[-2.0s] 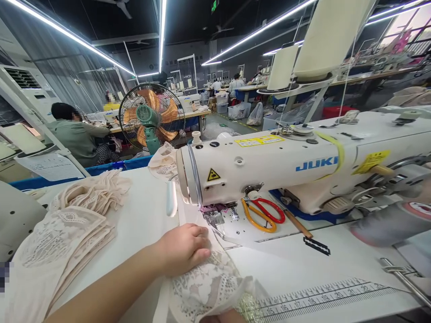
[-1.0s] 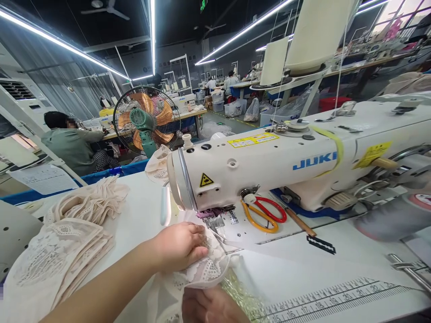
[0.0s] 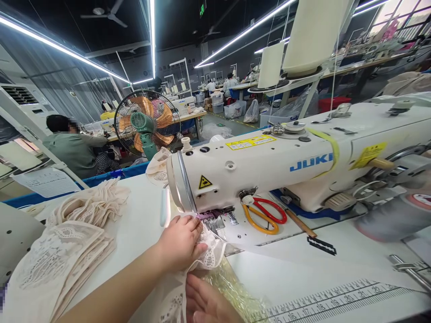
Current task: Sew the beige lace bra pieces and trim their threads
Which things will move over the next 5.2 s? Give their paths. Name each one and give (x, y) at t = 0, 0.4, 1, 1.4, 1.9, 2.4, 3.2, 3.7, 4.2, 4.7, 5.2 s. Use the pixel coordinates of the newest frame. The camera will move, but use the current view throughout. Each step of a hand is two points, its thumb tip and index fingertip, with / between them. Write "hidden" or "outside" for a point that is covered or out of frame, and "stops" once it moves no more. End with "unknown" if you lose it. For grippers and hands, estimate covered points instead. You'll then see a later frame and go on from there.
beige lace bra piece: (192, 265) (189, 264) (187, 279) (187, 280) (186, 272) (178, 268) (172, 265) (173, 258) (172, 256) (171, 254) (171, 268)
left hand: (205, 245)/(204, 226) (199, 295)/(206, 254) (181, 299)/(193, 293) (203, 297)/(199, 282) (211, 297)/(219, 273) (202, 266)/(212, 258) (195, 242)/(207, 238) (196, 230)/(204, 229) unknown
right hand: (197, 322)/(174, 273) (221, 312)/(211, 301) (229, 266)/(217, 255) (233, 265)/(234, 280) (226, 263)/(231, 278) (222, 249)/(223, 259) (220, 242)/(214, 248) (221, 243)/(218, 251) (223, 241)/(228, 253) (249, 212)/(253, 212) (222, 302)/(222, 303)

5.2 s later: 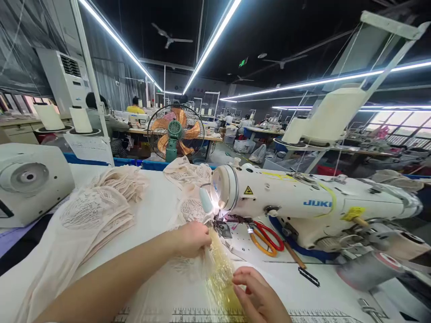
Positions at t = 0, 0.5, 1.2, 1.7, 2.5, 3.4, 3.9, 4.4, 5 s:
beige lace bra piece: (187, 251) (201, 254) (202, 259) (205, 259) (205, 250) (202, 231) (206, 231) (214, 238) (211, 238)
left hand: (201, 250)/(203, 253) (209, 226)/(205, 230) (200, 241)/(210, 234) (205, 239)/(211, 234) (201, 287)/(201, 236) (191, 237)/(195, 209) (192, 225)/(193, 203) unknown
right hand: (236, 283)/(232, 286) (218, 273)/(214, 279) (228, 264)/(219, 255) (230, 258)/(221, 256) (240, 275)/(229, 272) (236, 269)/(218, 235) (246, 274)/(230, 260) (272, 300)/(253, 296) (260, 292)/(243, 286)

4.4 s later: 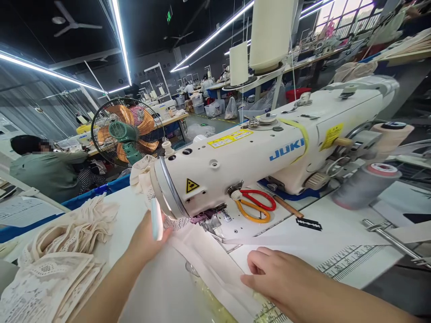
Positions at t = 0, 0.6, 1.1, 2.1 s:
beige lace bra piece: (199, 247) (196, 247) (187, 234) (161, 205)
right hand: (279, 290)/(258, 295) (265, 284)/(246, 287) (244, 268)/(221, 259) (239, 267)/(210, 238)

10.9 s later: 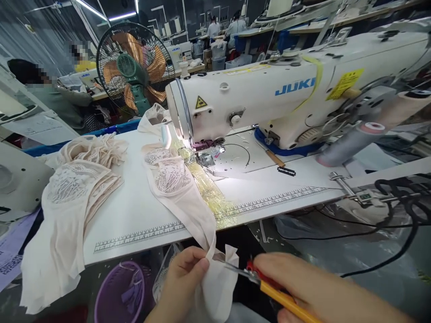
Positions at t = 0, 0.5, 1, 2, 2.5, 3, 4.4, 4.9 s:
beige lace bra piece: (217, 289) (222, 297) (221, 299) (211, 291) (216, 284) (229, 274) (214, 312) (246, 314)
red and orange scissors: (264, 283) (251, 283) (253, 279) (289, 272) (291, 267) (293, 263) hidden (274, 267)
left hand: (209, 260)/(209, 265) (219, 265)/(215, 272) (219, 263)/(216, 272) (195, 276)/(201, 278) (194, 287)/(194, 292) (211, 292)/(210, 299) (200, 280)/(200, 270) (237, 283)/(235, 253)
right hand: (267, 320)/(279, 289) (251, 317)/(269, 297) (246, 301)/(269, 293) (268, 273)/(271, 272) unknown

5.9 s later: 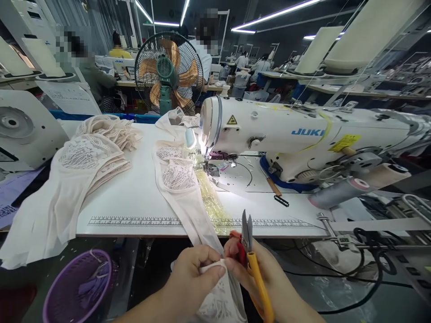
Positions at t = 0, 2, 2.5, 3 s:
beige lace bra piece: (221, 301) (203, 296) (203, 298) (199, 297)
red and orange scissors: (249, 253) hidden hidden (240, 277)
left hand: (226, 267)/(219, 274) (213, 264)/(205, 268) (214, 265)/(206, 272) (215, 263)/(205, 266)

